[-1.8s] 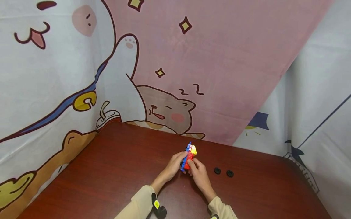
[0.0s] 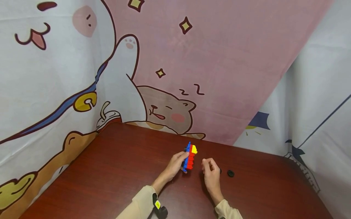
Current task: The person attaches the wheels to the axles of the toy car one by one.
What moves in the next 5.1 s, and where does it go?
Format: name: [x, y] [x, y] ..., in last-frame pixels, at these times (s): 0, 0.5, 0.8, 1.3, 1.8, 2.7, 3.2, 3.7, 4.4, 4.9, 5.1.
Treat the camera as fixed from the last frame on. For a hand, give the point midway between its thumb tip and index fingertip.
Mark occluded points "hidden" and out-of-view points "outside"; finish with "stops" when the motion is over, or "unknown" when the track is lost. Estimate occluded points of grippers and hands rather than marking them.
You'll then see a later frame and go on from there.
black toy wheel: [231, 174] [231, 174] [231, 174] [231, 174] [231, 174] [231, 173] [233, 173] [235, 168] [225, 165] [219, 164] [219, 164]
right hand: [207, 162] [210, 163] [225, 167] [240, 168] [240, 170] [233, 171] [231, 170] [234, 164] [226, 163] [220, 163] [221, 163]

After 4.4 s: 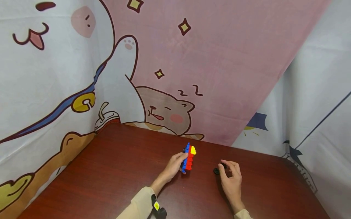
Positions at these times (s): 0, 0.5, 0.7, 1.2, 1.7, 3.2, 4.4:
black toy wheel: [223, 165] [218, 165] [218, 165] [217, 165] [213, 165] [190, 165] [186, 165]
right hand: [224, 164] [219, 164] [220, 164] [219, 163] [214, 164] [192, 165] [189, 167]

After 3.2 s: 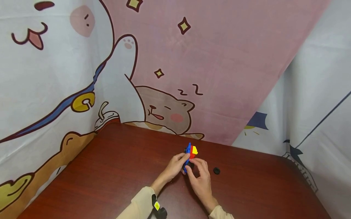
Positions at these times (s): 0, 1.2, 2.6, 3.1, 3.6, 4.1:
right hand: [192, 165] [189, 166] [194, 164] [198, 160] stops

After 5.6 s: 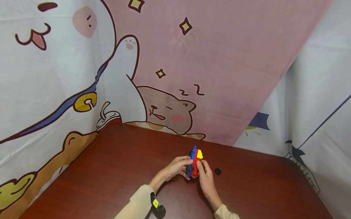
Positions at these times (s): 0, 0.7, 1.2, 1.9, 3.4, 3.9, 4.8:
black toy wheel: [218, 172] [218, 172] [218, 172] [218, 172] [218, 171] [216, 166] [209, 159]
right hand: [201, 161] [202, 162] [210, 161] [227, 161] [220, 170] [219, 167] [213, 159]

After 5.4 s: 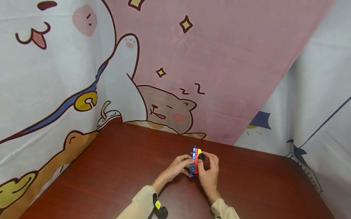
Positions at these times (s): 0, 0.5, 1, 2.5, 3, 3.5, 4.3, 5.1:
black toy wheel: [192, 168] [193, 170] [193, 173] [193, 176] [191, 176] stops
right hand: [206, 157] [204, 156] stops

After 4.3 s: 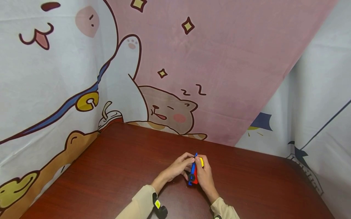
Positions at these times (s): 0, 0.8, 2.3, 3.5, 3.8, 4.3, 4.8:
red, yellow and blue toy car: [195, 168] [196, 168] [193, 157] [196, 158] [195, 158] [195, 162] [196, 162]
black toy wheel: [191, 177] [191, 175] [187, 165] hidden hidden hidden hidden
black toy wheel: hidden [196, 159] [187, 148] hidden hidden hidden hidden
left hand: [199, 160] [200, 160] [195, 153] [197, 156] stops

